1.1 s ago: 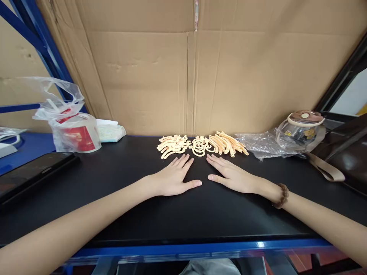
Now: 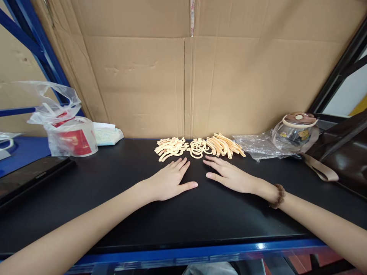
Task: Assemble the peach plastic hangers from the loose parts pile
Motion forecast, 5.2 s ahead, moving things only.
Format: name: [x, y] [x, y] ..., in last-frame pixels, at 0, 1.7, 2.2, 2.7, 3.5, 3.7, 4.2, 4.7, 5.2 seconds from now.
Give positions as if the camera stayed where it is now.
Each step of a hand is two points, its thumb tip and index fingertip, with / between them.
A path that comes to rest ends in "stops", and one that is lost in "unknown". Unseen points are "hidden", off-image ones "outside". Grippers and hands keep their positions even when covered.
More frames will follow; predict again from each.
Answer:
left hand: [197, 183]/[190, 163] [281, 180]/[250, 164] unknown

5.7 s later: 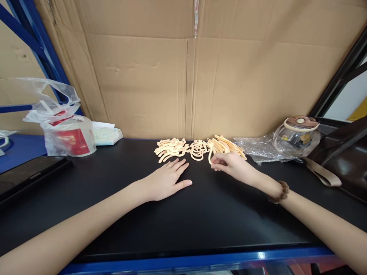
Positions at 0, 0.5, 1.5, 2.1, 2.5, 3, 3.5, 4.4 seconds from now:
peach plastic hanger hook: [210, 158] [221, 155] [219, 169] [212, 166] [209, 169] [209, 169] [214, 173] [212, 179]
peach plastic hanger arm: hidden hidden hidden hidden hidden hidden [235, 147] [206, 155]
right hand: [212, 166]/[213, 167] [215, 152]/[208, 155] [209, 168]/[206, 166] [208, 167]/[216, 164] [209, 166]/[214, 163] [235, 146]/[238, 144] [236, 146]/[236, 150] [217, 150]/[216, 157]

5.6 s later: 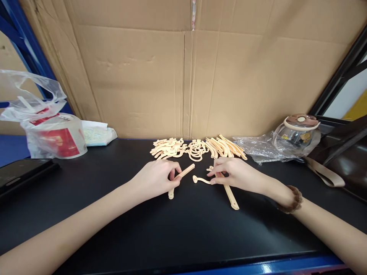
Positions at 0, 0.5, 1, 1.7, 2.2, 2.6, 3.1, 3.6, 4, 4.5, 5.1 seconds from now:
peach plastic hanger hook: [206, 181] [204, 181] [202, 182] [201, 178] [203, 175] [205, 165] [205, 162] [210, 159] [208, 168] [210, 170] [210, 175]
peach plastic hanger arm: [180, 176] [176, 174] [167, 174] [182, 175] [171, 186] [181, 180] [181, 208] [174, 210] [181, 196] [179, 183] [181, 187]
left hand: [180, 178]/[179, 180] [183, 174]/[182, 172] [177, 163]/[173, 173] [182, 182]/[187, 182] [174, 172]/[176, 184] [188, 180]/[184, 181] [194, 186]/[195, 188] [172, 199]/[188, 199] [192, 199]/[191, 202] [200, 185]/[183, 188] [200, 191]/[188, 195]
right hand: [210, 182]/[207, 178] [208, 175]/[201, 175] [204, 190]/[196, 185] [205, 183]/[198, 183] [203, 196]/[200, 193] [202, 182]/[199, 179] [202, 180]/[201, 175] [203, 178]/[204, 173] [202, 179]/[203, 172] [204, 185]/[205, 178] [205, 192]/[205, 183]

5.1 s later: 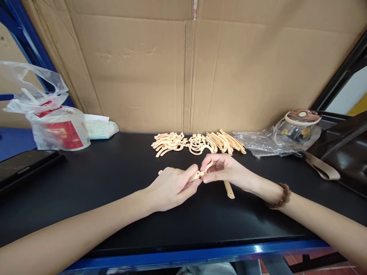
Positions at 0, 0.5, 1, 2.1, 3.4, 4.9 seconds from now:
peach plastic hanger hook: [208, 166] [202, 170] [200, 161] [202, 163] [201, 167] [200, 167]
peach plastic hanger arm: [181, 177] [178, 175] [178, 175] [174, 180] [183, 173] [183, 170]
left hand: [199, 181]/[188, 185] [195, 178]/[192, 176] [194, 180]/[193, 179] [176, 152]/[176, 155] [197, 174]/[192, 173] [201, 172]/[199, 164]
right hand: [203, 181]/[204, 173] [202, 175]/[200, 173] [200, 180]/[199, 178] [204, 175]/[199, 175] [200, 175]/[200, 169] [201, 173]/[202, 169]

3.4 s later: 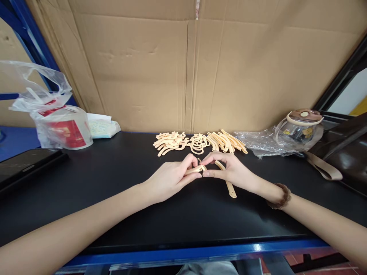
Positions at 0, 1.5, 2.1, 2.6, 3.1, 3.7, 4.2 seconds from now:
peach plastic hanger hook: [203, 166] [202, 166] [199, 165] [201, 165] [201, 166] [199, 165] [193, 155]
peach plastic hanger arm: [185, 172] [185, 169] [185, 170] [184, 174] [182, 175] [178, 174] [173, 174]
peach plastic hanger arm: [227, 180] [227, 180] [227, 180] [227, 180] [227, 180] [226, 178] [217, 169]
left hand: [199, 173]/[194, 172] [203, 171]/[201, 163] [204, 174]/[202, 165] [202, 180]/[202, 179] [201, 180]/[199, 181] [197, 175]/[196, 176] [194, 166]/[194, 157]
right hand: [202, 173]/[202, 168] [203, 172]/[204, 168] [207, 172]/[201, 168] [203, 181]/[201, 176] [201, 182]/[203, 170] [215, 169]/[226, 167] [215, 168]/[220, 176]

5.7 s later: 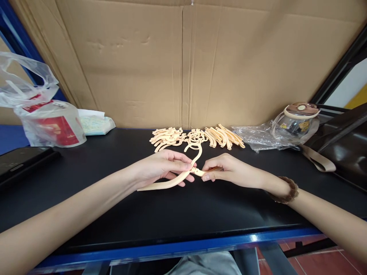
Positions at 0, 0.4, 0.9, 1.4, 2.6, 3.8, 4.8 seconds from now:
peach plastic hanger hook: [198, 154] [191, 152] [210, 130] [215, 141] [211, 149] [223, 143] [225, 141]
peach plastic hanger arm: [168, 184] [171, 185] [191, 152] [193, 163] [194, 167] [198, 162] [196, 169]
peach plastic hanger arm: [210, 174] [209, 175] [217, 154] [220, 160] [240, 168] [244, 163] [236, 158]
small curved peach hanger end piece: hidden hidden hidden hidden hidden [174, 160] [169, 176]
left hand: [195, 168]/[197, 169] [196, 173]/[190, 172] [186, 157]/[190, 152] [185, 166]/[187, 166] [164, 142]/[165, 137] [183, 160]/[172, 168] [184, 172]/[183, 182]
right hand: [202, 179]/[205, 183] [201, 179]/[205, 182] [206, 153]/[212, 161] [212, 161]/[223, 164] [202, 171]/[194, 166] [203, 163]/[202, 165] [201, 169]/[202, 172]

